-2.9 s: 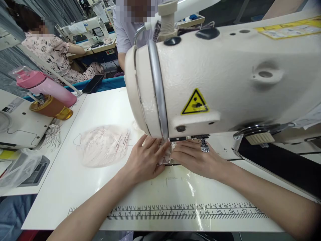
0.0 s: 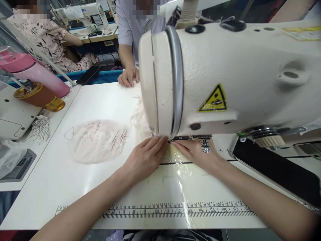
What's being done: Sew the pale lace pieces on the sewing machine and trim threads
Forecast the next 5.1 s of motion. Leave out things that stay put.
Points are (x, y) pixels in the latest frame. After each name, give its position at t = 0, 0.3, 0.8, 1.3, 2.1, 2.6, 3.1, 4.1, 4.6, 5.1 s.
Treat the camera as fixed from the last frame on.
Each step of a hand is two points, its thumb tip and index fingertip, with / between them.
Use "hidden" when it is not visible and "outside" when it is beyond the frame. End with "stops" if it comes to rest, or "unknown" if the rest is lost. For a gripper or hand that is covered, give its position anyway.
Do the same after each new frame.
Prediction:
pale pink lace piece: (149, 131) (148, 129) (146, 127) (146, 124) (149, 127) (149, 127) (149, 127) hidden hidden hidden
pale pink lace piece: (99, 141) (99, 141) (99, 141) (99, 141) (98, 140) (88, 143) (98, 157) (164, 168) stops
left hand: (162, 150)/(168, 142) (162, 150)/(167, 139) (162, 151)/(165, 138) (162, 151)/(165, 138) (106, 142)/(109, 145) (72, 130)/(77, 134) (93, 149)/(92, 149) (172, 156)/(172, 141) stops
right hand: (177, 141)/(169, 139) (173, 147)/(169, 141) stops

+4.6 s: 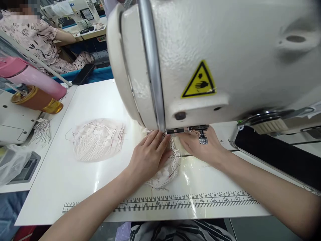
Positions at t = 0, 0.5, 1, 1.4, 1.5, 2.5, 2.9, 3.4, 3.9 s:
pale pink lace piece: (164, 163) (163, 162) (160, 152) (161, 148) (162, 147) (157, 143) (157, 142) (156, 140) (151, 136)
left hand: (171, 150)/(170, 134) (172, 151)/(170, 135) (158, 190)/(161, 184) (166, 165)/(163, 155) (167, 162)/(166, 157) (166, 161)/(167, 157) (167, 158)/(170, 156) (164, 156)/(169, 153) (156, 152)/(161, 151)
right hand: (176, 133)/(173, 127) (183, 135)/(173, 135) (182, 146)/(174, 152) (176, 153)/(175, 155) (177, 152)/(174, 155) (175, 156)/(169, 156) (176, 150)/(171, 151) (176, 148)/(171, 149) (171, 147)/(164, 151)

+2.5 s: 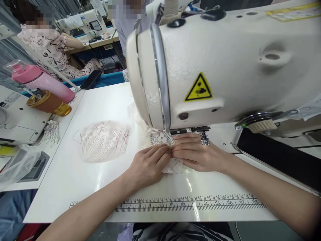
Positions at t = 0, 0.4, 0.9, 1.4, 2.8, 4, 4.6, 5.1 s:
pale pink lace piece: (160, 144) (161, 143) (160, 141) (155, 138) (160, 138) (154, 135) stops
left hand: (170, 162)/(171, 158) (170, 159)/(173, 157) (168, 157)/(172, 154) (160, 153)/(164, 152) (166, 151)/(172, 138) (159, 144)/(164, 141) (160, 147)/(168, 138) (159, 150)/(167, 139)
right hand: (178, 157)/(173, 157) (180, 152)/(174, 152) (179, 150)/(174, 150) (174, 149)/(167, 152) (182, 139)/(173, 144) (176, 143)/(168, 141) unknown

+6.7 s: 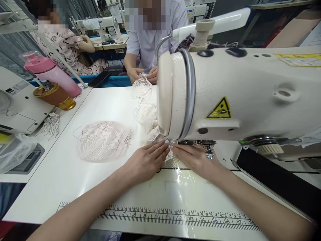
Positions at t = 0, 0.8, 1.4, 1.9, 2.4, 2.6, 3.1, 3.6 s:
pale pink lace piece: (157, 141) (156, 138) (155, 137) (154, 135) (156, 132) (157, 135) (156, 134) (157, 136)
left hand: (163, 159)/(171, 149) (159, 153)/(169, 145) (163, 155)/(168, 144) (167, 155)/(171, 144) (166, 154)/(171, 144) (165, 156)/(171, 147) (165, 154)/(168, 143) (166, 153)/(169, 141)
right hand: (178, 153)/(170, 149) (179, 153)/(169, 153) (185, 150)/(172, 151) (176, 148)/(174, 149) (177, 146)/(174, 145) (177, 152)/(174, 146) unknown

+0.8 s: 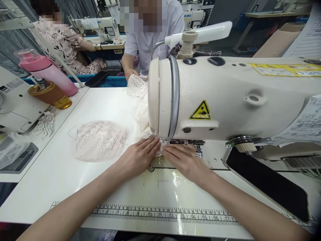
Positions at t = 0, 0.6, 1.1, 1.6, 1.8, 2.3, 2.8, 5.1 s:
pale pink lace piece: (150, 138) (150, 137) (149, 135) (151, 132) (152, 134) (150, 133) (151, 136) (142, 100)
pale pink lace piece: (100, 141) (100, 141) (100, 141) (100, 141) (100, 141) (100, 141) (100, 141) (158, 182)
left hand: (153, 153)/(163, 145) (157, 154)/(162, 144) (161, 154)/(165, 144) (160, 154)/(165, 143) (158, 155)/(165, 146) (159, 154)/(163, 143) (160, 152)/(163, 141) (163, 169)/(168, 158)
right hand: (172, 153)/(163, 152) (178, 149)/(166, 150) (170, 147)/(168, 148) (171, 146)/(168, 145) (171, 151)/(168, 146) unknown

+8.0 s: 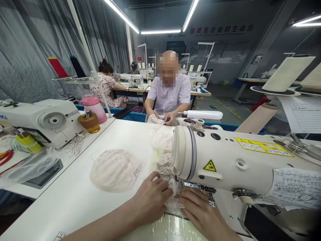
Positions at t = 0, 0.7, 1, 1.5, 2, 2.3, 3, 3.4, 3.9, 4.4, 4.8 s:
pale pink lace piece: (170, 186) (169, 185) (169, 184) (167, 181) (169, 187) (170, 190) (171, 189) (170, 187) (167, 182) stops
left hand: (160, 199)/(168, 198) (162, 199)/(170, 195) (167, 193)/(165, 199) (168, 192)/(166, 197) (169, 194)/(177, 189) (167, 196)/(177, 188) (167, 199)/(177, 188) (169, 200)/(177, 186) (163, 194)/(175, 191) (163, 193)/(173, 188) (164, 193)/(174, 185)
right hand: (187, 201)/(179, 203) (180, 211)/(174, 214) (184, 204)/(174, 202) (183, 199)/(175, 192) (185, 200)/(177, 202) (185, 200)/(177, 202) (186, 198)/(182, 197) (189, 194)/(182, 199) (185, 199)/(176, 199) (183, 199)/(176, 202) (184, 199)/(177, 201)

